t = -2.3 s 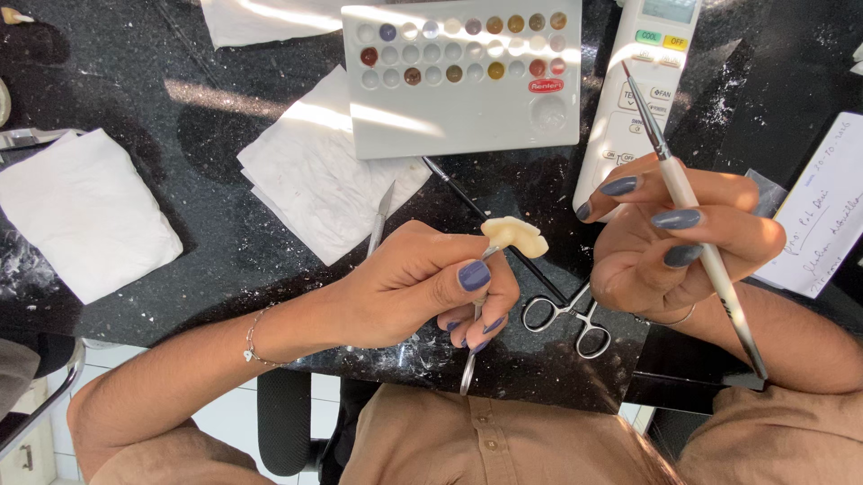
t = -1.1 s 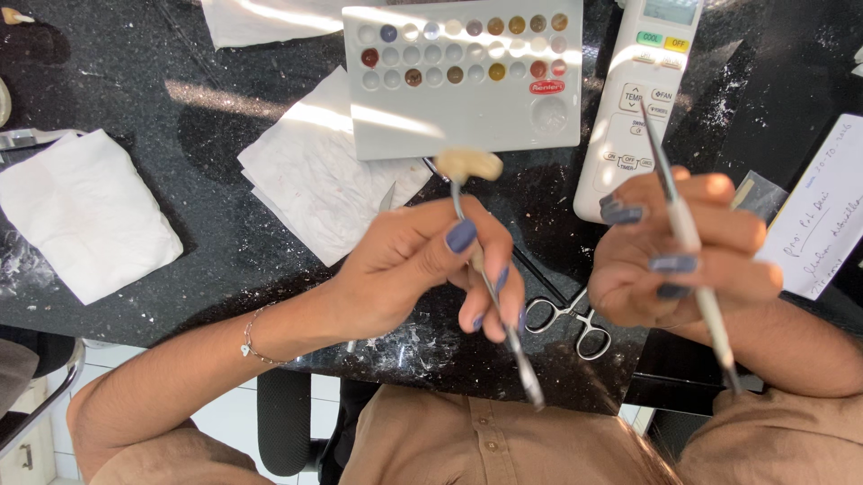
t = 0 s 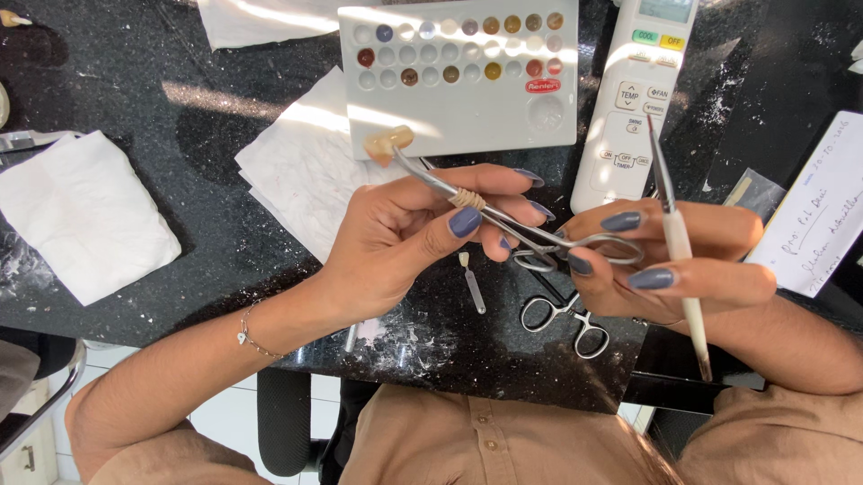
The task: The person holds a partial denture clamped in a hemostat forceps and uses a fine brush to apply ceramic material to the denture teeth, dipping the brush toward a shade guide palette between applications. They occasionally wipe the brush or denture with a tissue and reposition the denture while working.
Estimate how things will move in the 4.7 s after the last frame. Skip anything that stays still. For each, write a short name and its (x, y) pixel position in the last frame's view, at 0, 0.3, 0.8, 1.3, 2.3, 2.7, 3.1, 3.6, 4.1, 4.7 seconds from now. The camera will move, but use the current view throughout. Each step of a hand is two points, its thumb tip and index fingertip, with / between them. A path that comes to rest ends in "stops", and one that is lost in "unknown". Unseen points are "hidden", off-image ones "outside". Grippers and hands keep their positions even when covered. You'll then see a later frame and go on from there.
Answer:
hemostat forceps clamping a partial denture: (499, 218) (498, 244) (468, 220) (482, 240) (520, 242) (518, 255) (490, 252) (320, 153) (322, 120) (364, 127)
fine brush with white handle: (680, 249) (669, 247) (649, 274) (540, 345) (556, 357) (572, 386) (624, 363) (685, 229) (655, 221) (653, 221)
left hand: (467, 218)/(510, 197) (472, 250)/(505, 233) (454, 204)/(486, 206) (479, 213)/(498, 220) (498, 243)/(496, 220) (495, 259)/(536, 234) (479, 256)/(499, 227) (360, 160)/(408, 157) (336, 131)/(402, 148) (334, 121)/(386, 195)
right hand: (587, 250)/(666, 247) (564, 258)/(608, 252) (597, 307)/(648, 289) (501, 326)/(543, 355) (516, 303)/(566, 337) (521, 300)/(586, 351) (514, 320)/(624, 375) (580, 243)/(674, 249) (580, 237)/(650, 238) (591, 244)/(654, 243)

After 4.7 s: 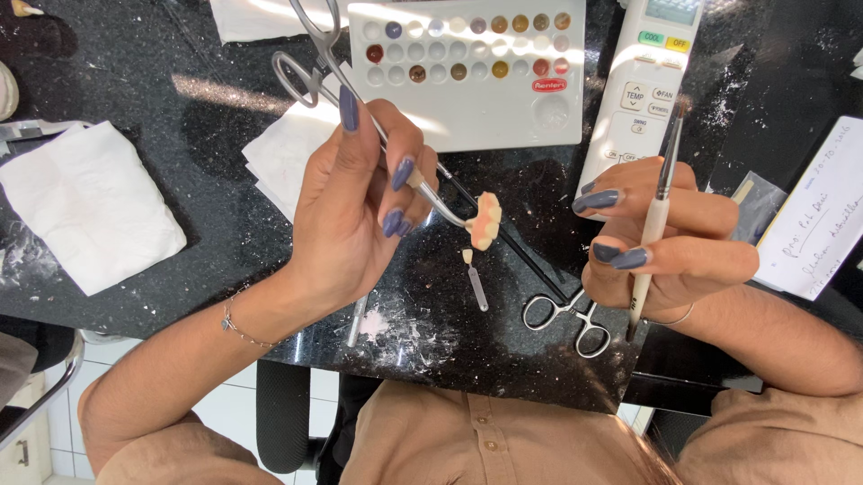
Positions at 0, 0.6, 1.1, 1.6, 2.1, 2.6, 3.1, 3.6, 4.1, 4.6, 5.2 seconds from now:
hemostat forceps clamping a partial denture: (371, 124) (329, 127) (397, 164) (405, 176) (425, 184) (401, 146) (359, 127) (359, 124) (360, 127) stops
fine brush with white handle: (655, 222) (668, 221) (730, 79) (729, 70) (730, 79) (728, 91) (565, 260) (565, 256) (565, 266) (543, 272) (537, 276)
left hand: (342, 116)/(391, 192) (277, 93)/(336, 166) (399, 180)/(436, 194) (372, 134)/(410, 204) (413, 141)/(433, 204) (360, 119)/(408, 164) (272, 87)/(363, 137) (280, 88)/(366, 138) (282, 78)/(364, 136) (279, 76)/(361, 144) (291, 87)/(364, 146)
right hand: (593, 244)/(657, 244) (647, 231)/(680, 194) (691, 85)/(706, 83) (715, 89)/(688, 88) (708, 79)/(682, 94) (715, 113)/(700, 107) (548, 254)/(532, 236) (548, 252)/(534, 229) (547, 262)/(534, 245) (534, 260)/(518, 254) (516, 273)/(510, 257)

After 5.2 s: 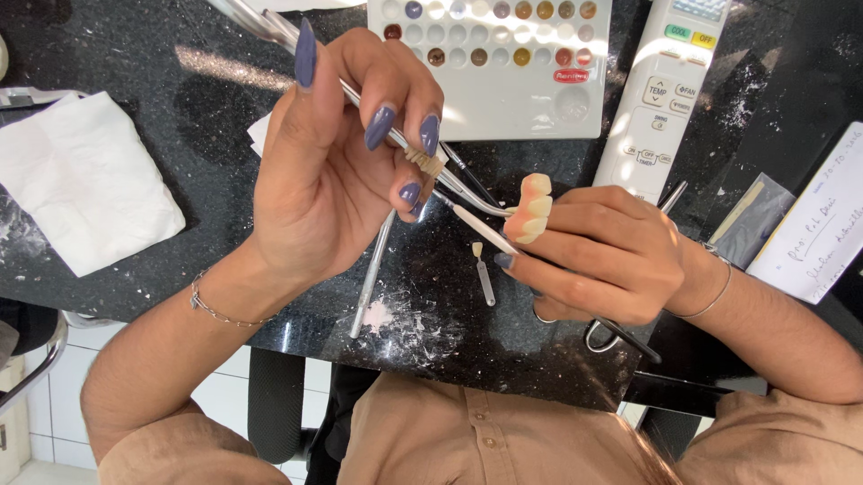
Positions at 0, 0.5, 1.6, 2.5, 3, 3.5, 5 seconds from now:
hemostat forceps clamping a partial denture: (375, 116) (378, 121) (389, 140) (427, 146) (430, 167) (398, 141) (447, 183)
fine brush with white handle: (542, 272) (515, 276) (538, 269) (532, 270) (556, 207) (611, 217) (640, 158)
left hand: (303, 65)/(376, 132) (310, 66)/(379, 134) (319, 50)/(383, 156) (390, 66)/(412, 160) (413, 85)/(419, 180) (428, 98)/(414, 175) (483, 174)/(496, 195)
right hand: (521, 269)/(516, 252) (506, 259)/(496, 257) (504, 264)/(509, 261) (503, 265)/(510, 256) (545, 231)/(556, 224) (520, 237)/(573, 231) (562, 176)/(628, 177)

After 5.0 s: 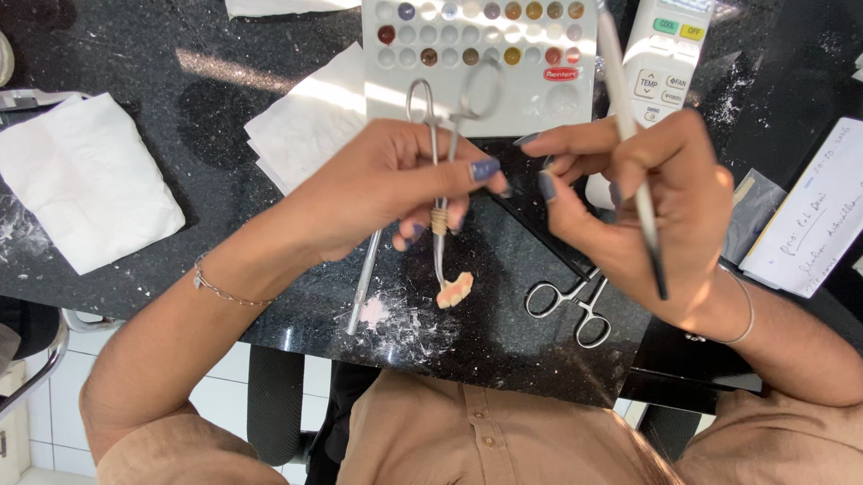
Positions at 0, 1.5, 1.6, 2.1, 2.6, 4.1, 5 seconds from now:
hemostat forceps clamping a partial denture: (442, 182) (455, 181) (456, 179) (456, 164) (428, 149) (478, 219) (480, 221)
fine brush with white handle: (631, 155) (544, 262) (564, 279) (740, 200) (637, 117) (579, 170) (583, 167)
tooth shade tab: hidden (512, 155) (515, 161) (576, 146) (509, 194) (506, 303) (507, 307)
left hand: (477, 173)/(491, 194) (486, 198)/(488, 199) (488, 207)/(487, 207) (467, 153)/(480, 182) (416, 92)/(430, 170) (478, 177)/(472, 246) (486, 179)/(477, 244)
right hand: (555, 174)/(619, 174) (496, 238)/(543, 265) (524, 241)/(568, 267) (569, 201)/(612, 242) (557, 145)/(622, 131) (523, 270)/(586, 224) (525, 266)/(593, 222)

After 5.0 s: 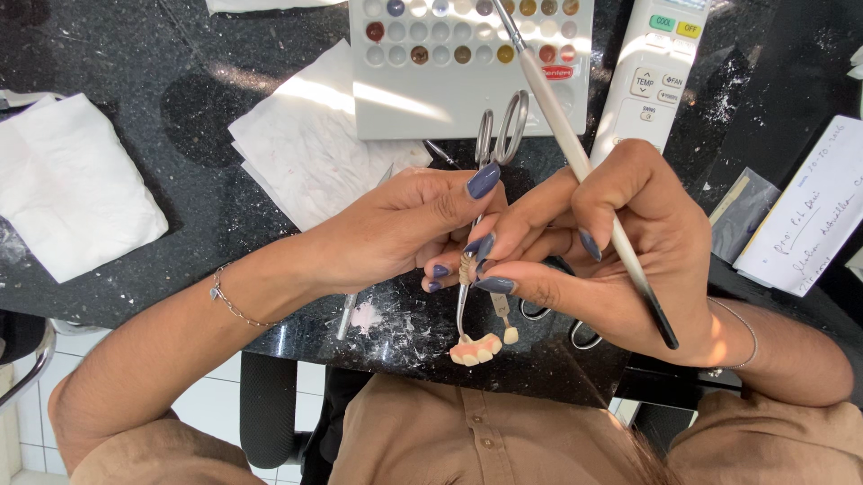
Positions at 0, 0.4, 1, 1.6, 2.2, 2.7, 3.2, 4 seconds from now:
hemostat forceps clamping a partial denture: (475, 222) (476, 221) (477, 229) (473, 224) (471, 224) (470, 224) (418, 168) (324, 111)
fine brush with white handle: (580, 168) (577, 163) (583, 171) (587, 173) (583, 170) (612, 171) (640, 172) hidden
tooth shade tab: (503, 311) (506, 312) (507, 317) (501, 307) (499, 301) (503, 274) (506, 249) (476, 226)
left hand: (481, 180)/(472, 245) (478, 179)/(473, 245) (487, 192)/(477, 252) (487, 186)/(471, 247) (487, 180)/(472, 244) (487, 183)/(472, 243) (417, 111)/(421, 186) (280, 55)/(322, 154)

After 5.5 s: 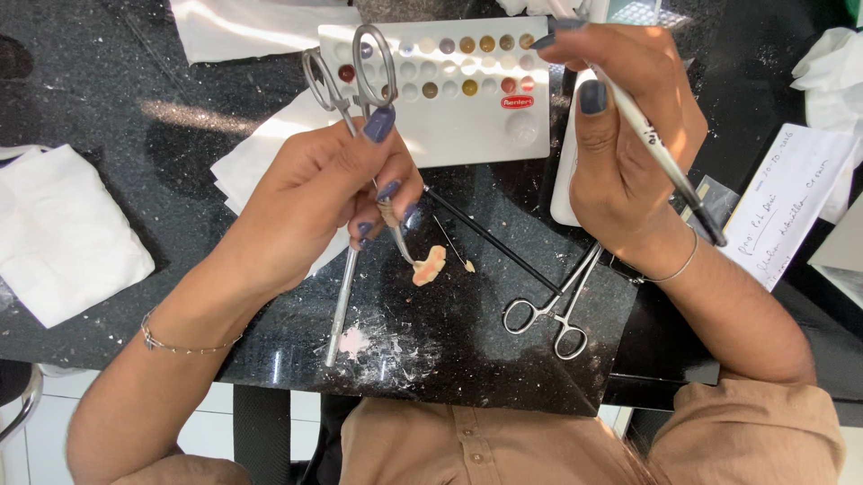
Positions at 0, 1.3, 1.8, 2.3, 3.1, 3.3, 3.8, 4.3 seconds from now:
hemostat forceps clamping a partial denture: (371, 168) (414, 187) (366, 234) (377, 217) (387, 175) (399, 177) (433, 214) (447, 229)
fine brush with white handle: (638, 124) (615, 150) (507, 229) (496, 260) (548, 176) (562, 152) (542, 211) (548, 237)
tooth shade tab: (453, 244) (453, 244) (453, 244) (438, 271) (460, 236) (473, 239) (484, 279) (488, 308)
white remote control: (593, 105) (593, 105) (611, 120) (602, 132) stops
left hand: (368, 126)/(374, 196) (416, 158)/(410, 220) (366, 193)/(342, 266) (382, 185)/(364, 255) (399, 137)/(393, 202) (409, 144)/(408, 204) (445, 189)/(452, 238) (463, 201)/(467, 246)
right hand: (578, 85)/(571, 47) (546, 99)/(539, 82) (478, 226)/(465, 225) (474, 247)/(453, 252) (489, 198)/(528, 169) (502, 188)/(549, 144) (498, 238)/(563, 222) (499, 274)/(560, 254)

